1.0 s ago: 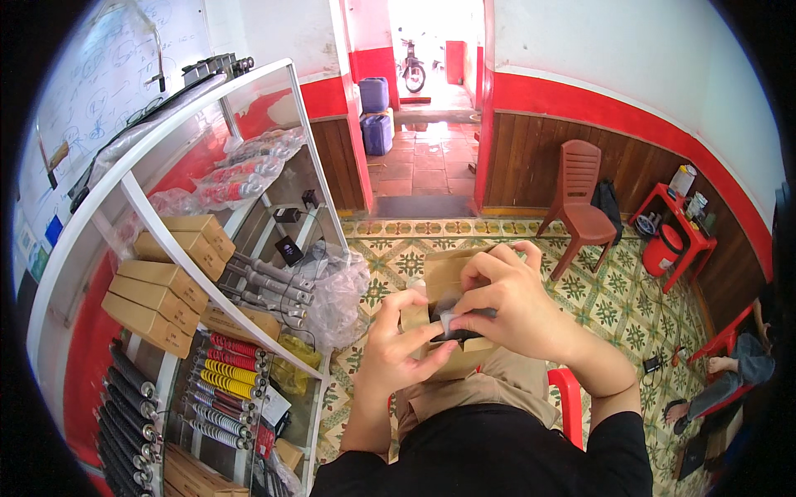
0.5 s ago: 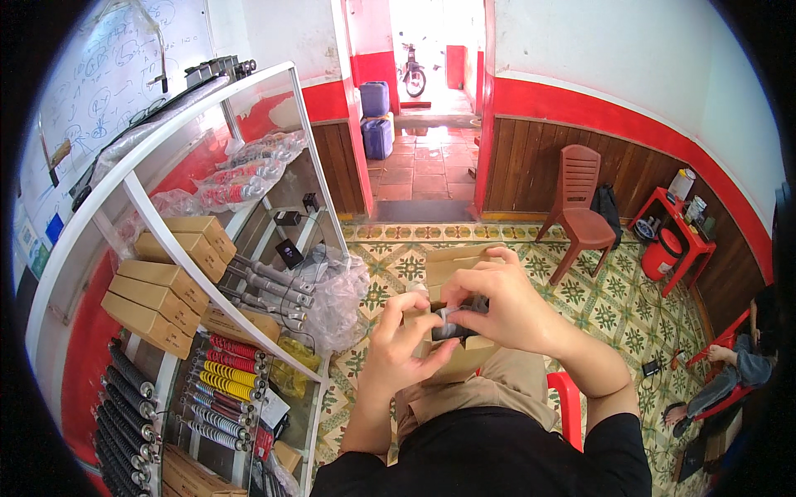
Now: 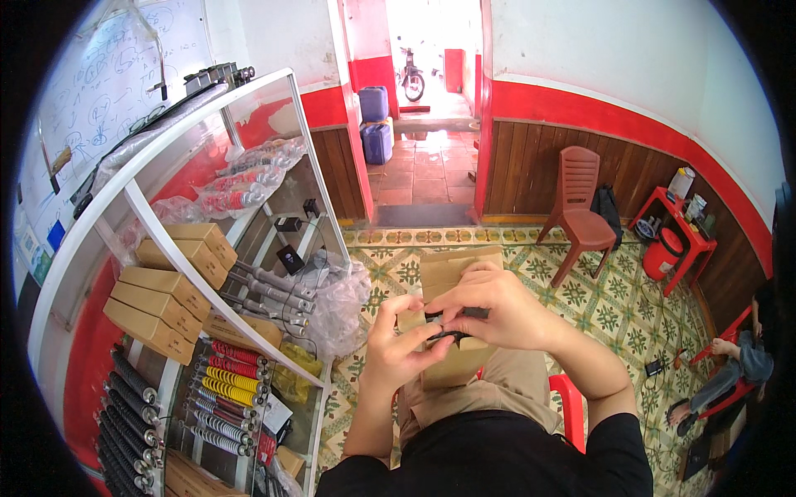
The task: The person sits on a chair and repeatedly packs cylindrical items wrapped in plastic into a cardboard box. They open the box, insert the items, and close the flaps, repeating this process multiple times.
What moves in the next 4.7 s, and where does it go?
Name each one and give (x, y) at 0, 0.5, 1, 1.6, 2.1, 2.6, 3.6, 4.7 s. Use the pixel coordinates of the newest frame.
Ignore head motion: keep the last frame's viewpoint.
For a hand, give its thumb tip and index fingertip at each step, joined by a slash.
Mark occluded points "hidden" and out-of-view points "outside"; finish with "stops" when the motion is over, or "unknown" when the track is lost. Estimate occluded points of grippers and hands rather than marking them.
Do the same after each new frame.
long brown cardboard box: (455, 348) (454, 348) (460, 343) (466, 346) (462, 345) (465, 348) (460, 341) (466, 325)
plastic-wrapped shock absorber: (445, 327) (440, 325) (475, 317) (477, 315) (478, 316) (480, 319) (474, 315) (471, 322)
left hand: (447, 338)/(437, 323) (453, 335)/(413, 308) (441, 336)/(437, 326) (447, 341)/(452, 326) (441, 341)/(461, 321) (447, 348)/(472, 326) (452, 343)/(467, 322) (437, 347)/(464, 326)
right hand: (452, 325)/(432, 310) (463, 339)/(436, 323) (507, 312)/(506, 290) (512, 317)/(500, 308) (503, 329)/(493, 317) (494, 330)/(497, 313) (490, 315)/(483, 309) (496, 302)/(502, 254)

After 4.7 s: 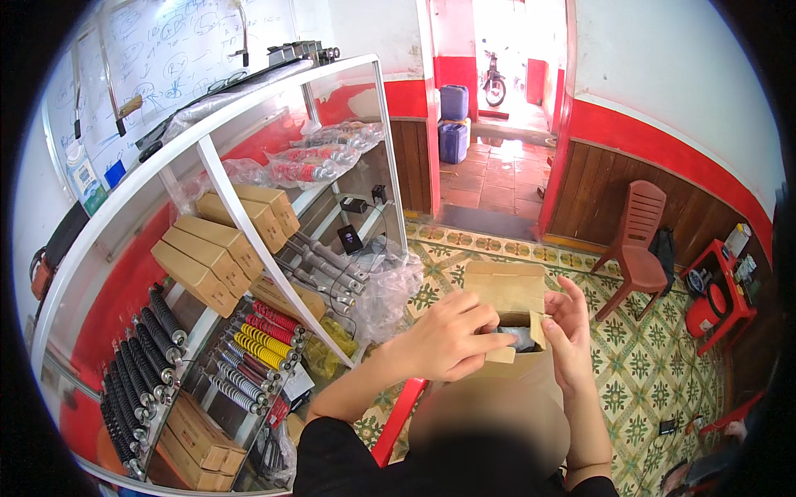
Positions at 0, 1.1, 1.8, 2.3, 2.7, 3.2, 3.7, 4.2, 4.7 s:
long brown cardboard box: (510, 338) (499, 349) (498, 355) (503, 350) (489, 343) (440, 326) (382, 238) (338, 213) (290, 195)
left hand: (478, 354)/(509, 339) (485, 364)/(462, 325) (485, 346)/(490, 336) (508, 354)/(497, 336) (488, 353)/(467, 311) (446, 364)/(443, 340) (347, 243)/(369, 232) (304, 220)/(318, 208) (313, 220)/(325, 210)
right hand: (543, 322)/(560, 277) (527, 343)/(519, 332) (510, 362)/(515, 342) (509, 351)/(525, 328) (490, 373)/(518, 325) (458, 373)/(468, 342) (484, 315)/(456, 292) (405, 242)/(396, 238) (336, 211)/(332, 203)

